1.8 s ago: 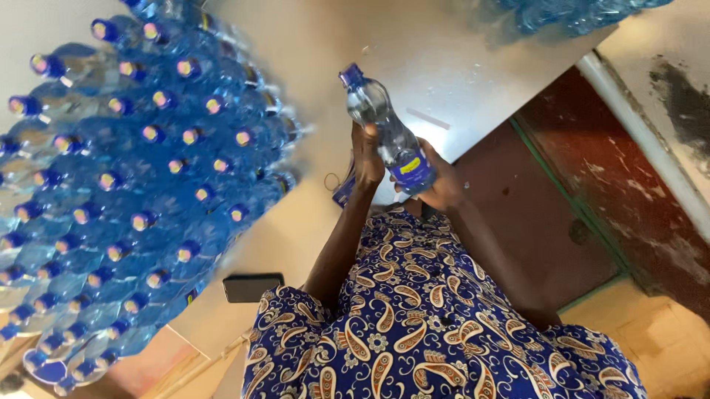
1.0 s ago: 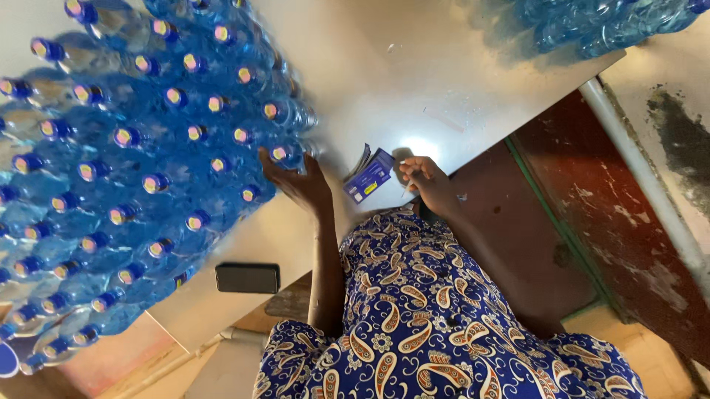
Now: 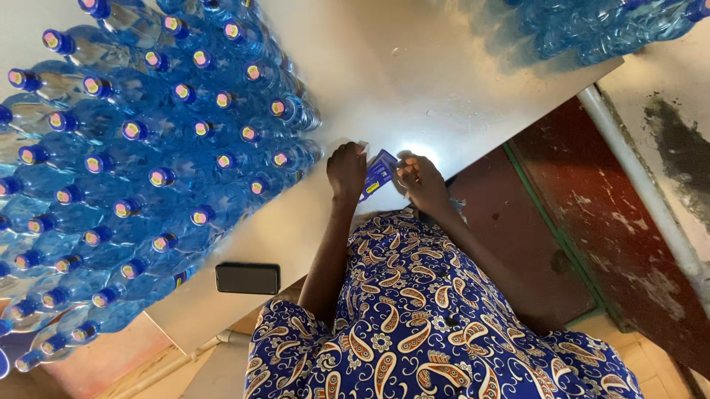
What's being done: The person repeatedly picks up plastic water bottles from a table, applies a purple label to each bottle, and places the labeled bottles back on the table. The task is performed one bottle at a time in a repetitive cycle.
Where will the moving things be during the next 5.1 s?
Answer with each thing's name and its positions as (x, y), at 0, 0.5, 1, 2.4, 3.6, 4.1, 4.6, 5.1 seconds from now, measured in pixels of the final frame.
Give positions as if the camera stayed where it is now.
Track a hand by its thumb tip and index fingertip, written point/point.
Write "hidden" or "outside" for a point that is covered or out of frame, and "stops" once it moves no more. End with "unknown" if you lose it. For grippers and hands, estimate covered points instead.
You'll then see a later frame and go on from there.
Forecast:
purple label with white back: (378, 172) (393, 161) (401, 182) (409, 182) (421, 182) (519, 151) (482, 186) (474, 180)
left hand: (366, 155)/(360, 154) (385, 158)/(387, 157) (403, 168)/(404, 168) (407, 165)/(397, 147) (430, 169)/(417, 165) (442, 176)/(431, 179) (492, 187)/(491, 172) (475, 181)/(481, 178)
right hand: (395, 173)/(402, 162) (410, 159)/(405, 158) (413, 183)/(407, 184) (422, 175)/(418, 182) (425, 177)/(424, 182) (532, 162)/(534, 165) (491, 192)/(493, 193) (491, 191)/(487, 178)

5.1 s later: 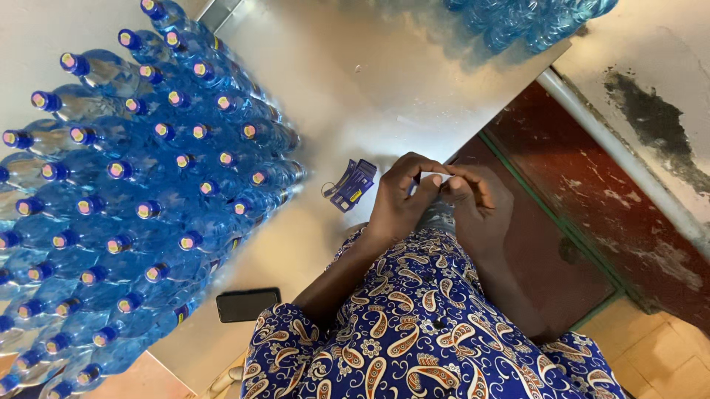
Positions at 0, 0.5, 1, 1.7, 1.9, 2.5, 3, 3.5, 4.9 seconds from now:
purple label with white back: (442, 175) (405, 176) (427, 181) hidden hidden hidden (445, 178) (494, 157) (475, 171)
white backing strip: hidden hidden hidden hidden hidden hidden (398, 175) (399, 177) (407, 192)
left hand: (440, 176)/(447, 172) (399, 161)/(397, 149) (435, 190)/(418, 177) (431, 191)/(427, 184) (426, 186)/(426, 186) (423, 187)/(424, 192) (379, 172)/(386, 175) (447, 198)/(453, 201) (456, 107)/(428, 111)
right hand: (459, 183)/(455, 172) (460, 166)/(456, 165) (440, 183)/(436, 174) (441, 182)/(435, 180) (431, 189)/(432, 185) (431, 191)/(436, 190) (485, 171)/(482, 168) (512, 192)/(516, 178) (498, 179)/(500, 177)

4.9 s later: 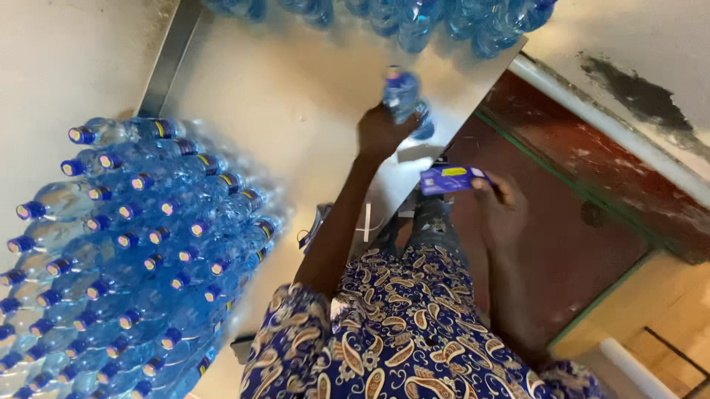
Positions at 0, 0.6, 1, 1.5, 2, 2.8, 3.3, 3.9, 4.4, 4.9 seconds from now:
blue plastic water bottle: (407, 103) (391, 120) (391, 120) (391, 120) (391, 120) (391, 120) (389, 125) (382, 136) (362, 178) (288, 200)
purple label with white back: (453, 180) (378, 155) (385, 166) (390, 168) (396, 171) (396, 171) (390, 169) (391, 168) (380, 218) hidden
left hand: (423, 116)/(398, 121) (337, 159)/(355, 145) (367, 166)/(365, 166) (372, 168)/(370, 170) (379, 168)/(375, 167) (379, 167)/(377, 167) (369, 160)/(367, 149) (368, 130)/(380, 123) (367, 185)/(358, 157) (306, 219)/(277, 208)
right hand: (476, 186)/(480, 181) (400, 163)/(401, 155) (404, 166)/(400, 171) (411, 166)/(407, 169) (414, 168)/(410, 170) (413, 164)/(410, 171) (413, 154)/(403, 154) (405, 141)/(383, 159) (379, 173)/(363, 180) (272, 234)/(270, 185)

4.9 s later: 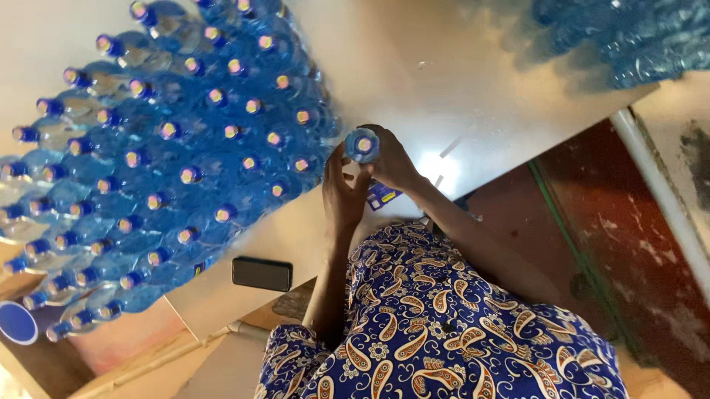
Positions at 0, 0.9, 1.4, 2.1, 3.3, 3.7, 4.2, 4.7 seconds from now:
blue plastic water bottle: (363, 145) (342, 147) stops
purple label with white back: hidden (399, 180) (412, 174) (419, 175) (437, 204) (437, 183) (427, 186) (453, 196)
stack of purple labels: (380, 194) (388, 179) (394, 182) stops
left hand: (370, 172)/(343, 150) (388, 198)/(375, 186) (410, 171)/(414, 164) (394, 166)/(423, 170) (436, 196)/(443, 198) (410, 182)/(414, 184) (418, 180)/(415, 175) (430, 214)/(425, 204)
right hand: (345, 169)/(348, 123) (404, 187)/(413, 180) (440, 180)/(433, 179) (449, 186)/(436, 177) (456, 188)/(451, 190) (460, 193)/(459, 184) (477, 209)/(476, 193) (475, 199)/(473, 199)

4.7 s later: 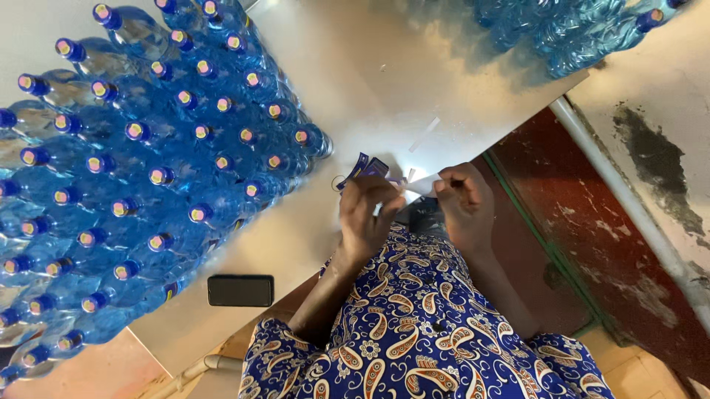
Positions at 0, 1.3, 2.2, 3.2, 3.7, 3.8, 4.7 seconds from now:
blue plastic water bottle: hidden hidden hidden (519, 44) (414, 90) (445, 84) (445, 84)
purple label with white back: (422, 185) (471, 176) (442, 209) (474, 193) (415, 156) stops
left hand: (402, 203)/(397, 195) (379, 175)/(382, 175) (459, 202)/(453, 197) (482, 82)/(462, 54) (397, 109)/(394, 117) (383, 121)/(387, 116) (394, 153)/(393, 156)
right hand: (442, 186)/(440, 188) (501, 177)/(500, 176) (491, 194)/(488, 154) (497, 198)/(493, 201) (434, 152)/(433, 157) (434, 148)/(433, 153) (436, 156)/(436, 162)

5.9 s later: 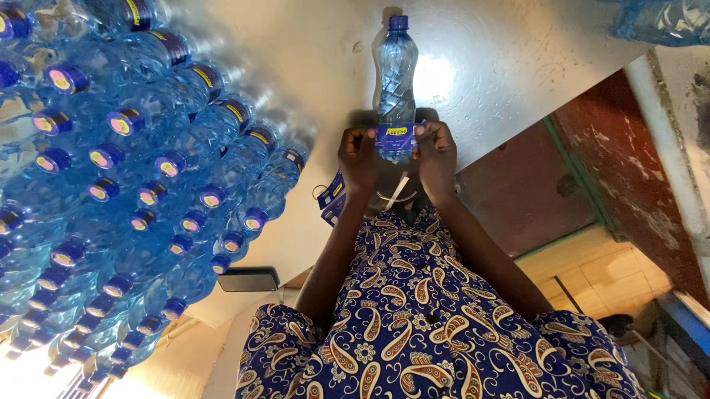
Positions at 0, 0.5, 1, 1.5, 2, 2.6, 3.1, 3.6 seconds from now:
blue plastic water bottle: (396, 89) (398, 88) (393, 85) (399, 106) (357, 147) (310, 157) (367, 198) (271, 221)
purple label with white back: (395, 137) (396, 133) (396, 123) (406, 137) (401, 165) (374, 165) hidden hidden
stack of purple labels: (333, 201) (333, 201) (333, 201) (333, 201) (333, 201) (333, 201) (336, 191) (339, 182)
left hand: (371, 134)/(372, 139) (375, 124)/(377, 127) (377, 118)/(382, 123) (351, 120)/(367, 110) (333, 93)/(343, 60) (315, 111)/(332, 89) (400, 186)/(357, 149) (315, 199)/(277, 188)
right hand: (420, 132)/(421, 137) (423, 121)/(418, 114) (418, 99)/(397, 114) (416, 118)/(398, 129) (423, 167)/(383, 154) (401, 150)/(369, 134) (371, 185)/(367, 149) (347, 172)/(351, 140)

